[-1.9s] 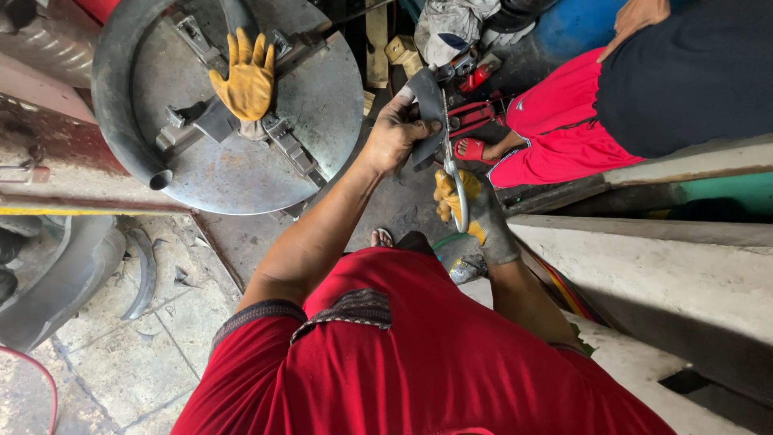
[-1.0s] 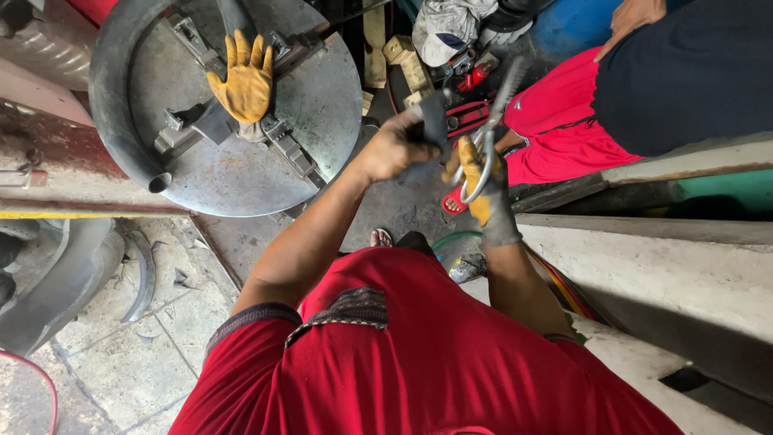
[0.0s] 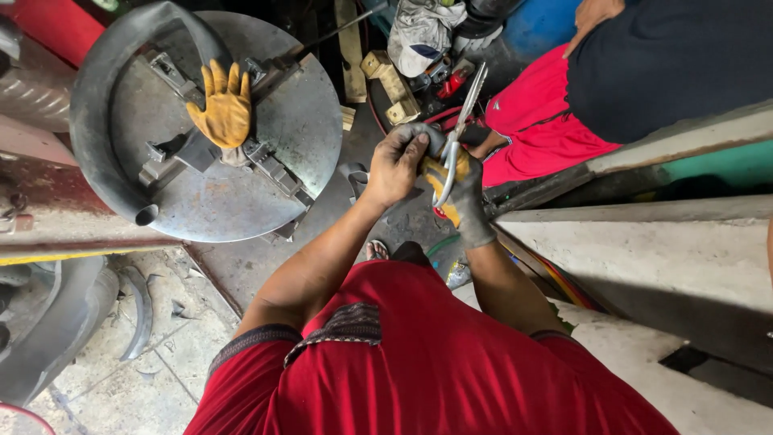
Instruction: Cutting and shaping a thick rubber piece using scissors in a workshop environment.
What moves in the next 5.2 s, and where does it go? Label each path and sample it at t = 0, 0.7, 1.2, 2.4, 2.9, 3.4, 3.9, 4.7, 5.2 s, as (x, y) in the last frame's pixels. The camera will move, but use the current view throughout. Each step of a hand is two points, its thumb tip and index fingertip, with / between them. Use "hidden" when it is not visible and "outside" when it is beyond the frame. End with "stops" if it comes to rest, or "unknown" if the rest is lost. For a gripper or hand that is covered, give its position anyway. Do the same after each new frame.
silver scissors: (457, 135) (505, 119) (528, 117) (448, 104) (438, 103) (447, 112) (450, 119) (447, 139) (444, 140)
long thin rubber strip: (423, 143) (442, 143) (397, 150) (394, 161) (405, 171) (399, 167) (409, 153) (425, 155) (386, 145)
left hand: (428, 132)/(434, 137) (442, 147)/(444, 130) (396, 121)/(402, 120) (404, 147)/(407, 130) (404, 162)/(411, 145) (397, 157)/(413, 151) (411, 156)/(423, 156) (429, 162)/(434, 172) (396, 146)/(398, 150)
right hand: (426, 161)/(437, 154) (447, 139)/(462, 127) (476, 161)/(469, 132) (413, 141)/(416, 123) (430, 157)/(427, 143) (407, 150)/(415, 134) (411, 164)/(418, 145) (427, 165)/(429, 134) (442, 172)/(469, 135)

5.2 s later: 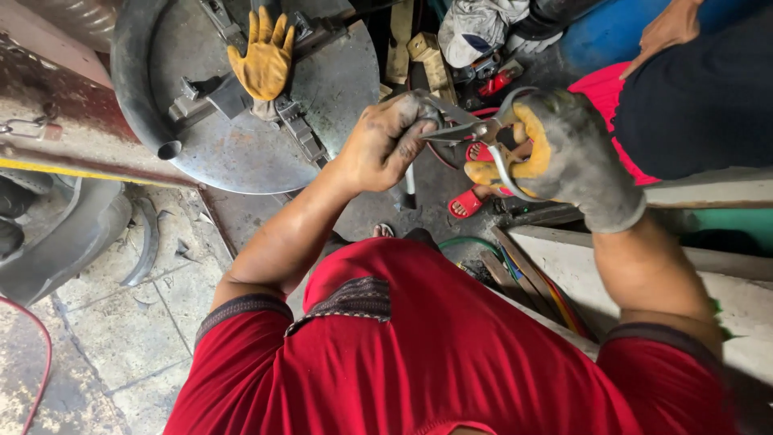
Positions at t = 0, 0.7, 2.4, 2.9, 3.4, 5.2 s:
silver scissors: (483, 129) (480, 131) (492, 55) (574, 89) (765, 263) (366, 95)
long thin rubber strip: (423, 121) (420, 124) (408, 101) (396, 66) (465, 119) hidden
left hand: (433, 122)/(434, 129) (428, 138)/(434, 139) unknown
right hand: (473, 162)/(510, 129) (463, 178)/(510, 121) (466, 60)/(463, 49) (522, 142)/(522, 115) (707, 276)/(762, 242) (363, 101)/(349, 109)

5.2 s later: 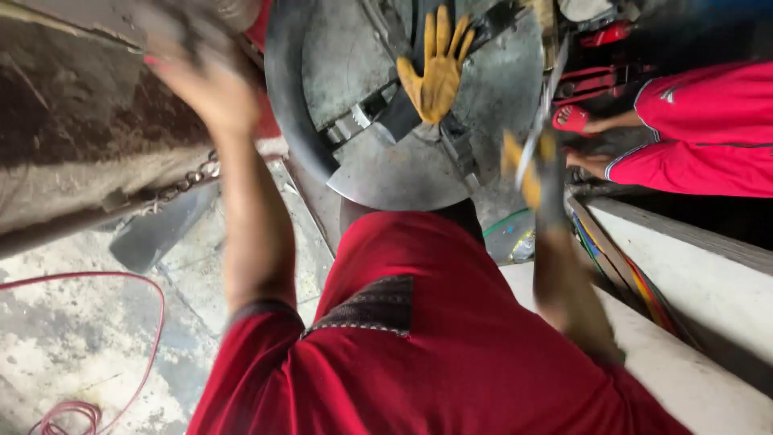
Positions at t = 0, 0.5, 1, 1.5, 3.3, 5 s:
silver scissors: (540, 121) (490, 106) (542, 46) (702, 169) outside outside
curved rubber inner tube section: (285, 73) (290, 61) (403, 105) (519, 151) (567, 191) (587, 45)
right hand: (536, 128)/(514, 133) (470, 126)/(484, 113) (528, 78)/(535, 71) (651, 179)/(670, 173) (754, 235)/(740, 150) (728, 46)/(758, 27)

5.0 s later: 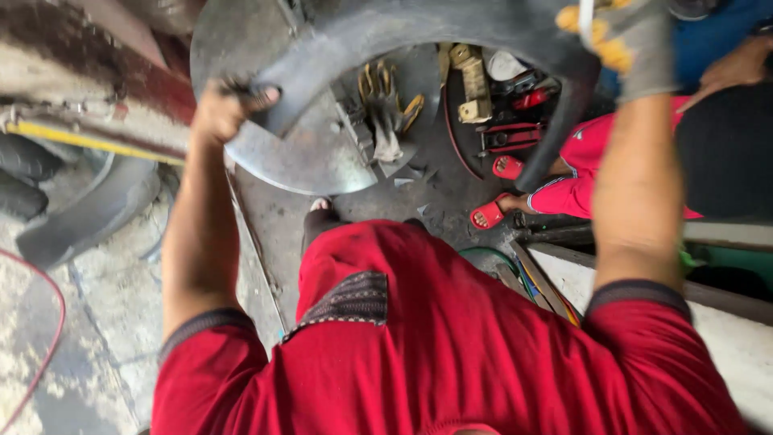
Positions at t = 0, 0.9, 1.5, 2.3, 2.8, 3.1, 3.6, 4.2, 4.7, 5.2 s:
silver scissors: (587, 19) (479, 48) (445, 41) (486, 39) (501, 23) (555, 22) (436, 180) (433, 103) (438, 83) (437, 82)
curved rubber inner tube section: (423, 22) (355, 52) (376, 58) (417, 39) (384, 30) (358, 29) (359, 21) (341, 34) (363, 33) (365, 32)
left hand: (276, 93)/(261, 98) (221, 97)/(216, 93) (263, 97)/(250, 65) (389, 30)/(397, 29) (422, 46)/(427, 53) (443, 21)/(441, 24) (417, 20)/(414, 21) (415, 24)/(410, 18) (420, 25)/(421, 28) (425, 28)/(427, 34)
right hand: (533, 32)/(546, 14) (462, 71)/(468, 60) (433, 62)/(440, 46) (466, 57)/(477, 32) (484, 54)/(493, 35) (513, 63)/(520, 63) (435, 189)/(423, 196) (435, 108)/(406, 121) (437, 89)/(414, 110) (427, 91)/(413, 121)

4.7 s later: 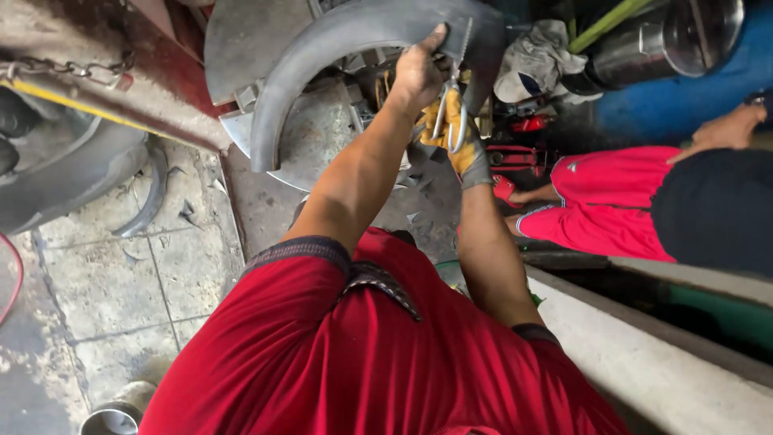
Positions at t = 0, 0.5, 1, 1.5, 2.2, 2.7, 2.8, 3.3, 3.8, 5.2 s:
silver scissors: (454, 85) (455, 83) (454, 81) (458, 79) (464, 71) (460, 56) (465, 56) (529, 82) (591, 164) (499, 178)
curved rubber inner tube section: (386, 24) (390, 23) (396, 19) (399, 44) (394, 37) (367, 43) (358, 52) (392, 92) (451, 95) (493, 30)
left hand: (444, 26)/(444, 29) (449, 29)/(450, 36) (451, 30)/(452, 34) (453, 43)/(450, 49) (451, 48)/(447, 47) (438, 42)/(438, 40) (436, 42)/(433, 44) (454, 92)/(459, 89) (324, 56)/(340, 47) (556, 57)/(552, 60)
right hand: (453, 90)/(427, 107) (444, 90)/(426, 118) (438, 89)/(430, 111) (445, 78)/(435, 103) (485, 117)/(442, 110) (460, 69)/(441, 97) (457, 66)/(451, 83) (490, 87)/(501, 81) (539, 141)/(545, 139) (510, 176)/(500, 171)

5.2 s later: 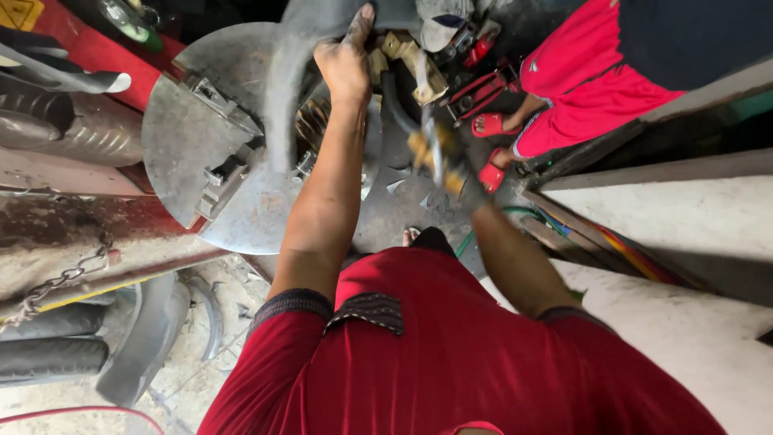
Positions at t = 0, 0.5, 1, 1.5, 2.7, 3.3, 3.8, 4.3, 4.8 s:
silver scissors: (430, 133) (405, 105) (404, 80) (403, 81) (408, 105) (396, 90) (393, 85) (394, 92) (402, 94)
curved rubber inner tube section: (302, 30) (289, 44) (303, 50) (302, 49) (301, 43) (294, 68) (288, 71) (292, 71) (305, 76)
left hand: (369, 12)/(373, 15) (357, 16)/(363, 17) (368, 27)/(375, 28) (372, 29)/(377, 31) (353, 29)/(360, 40) (360, 41)/(366, 42) (359, 39)/(365, 37) (358, 41)/(365, 45) (371, 49)/(375, 51)
right hand: (438, 125)/(427, 127) (391, 117)/(394, 126) (386, 88)/(387, 98) (389, 94)/(396, 117) (406, 116)/(395, 145) (385, 98)/(384, 108) (396, 97)/(384, 106) (382, 101)/(389, 133) (390, 106)/(394, 133)

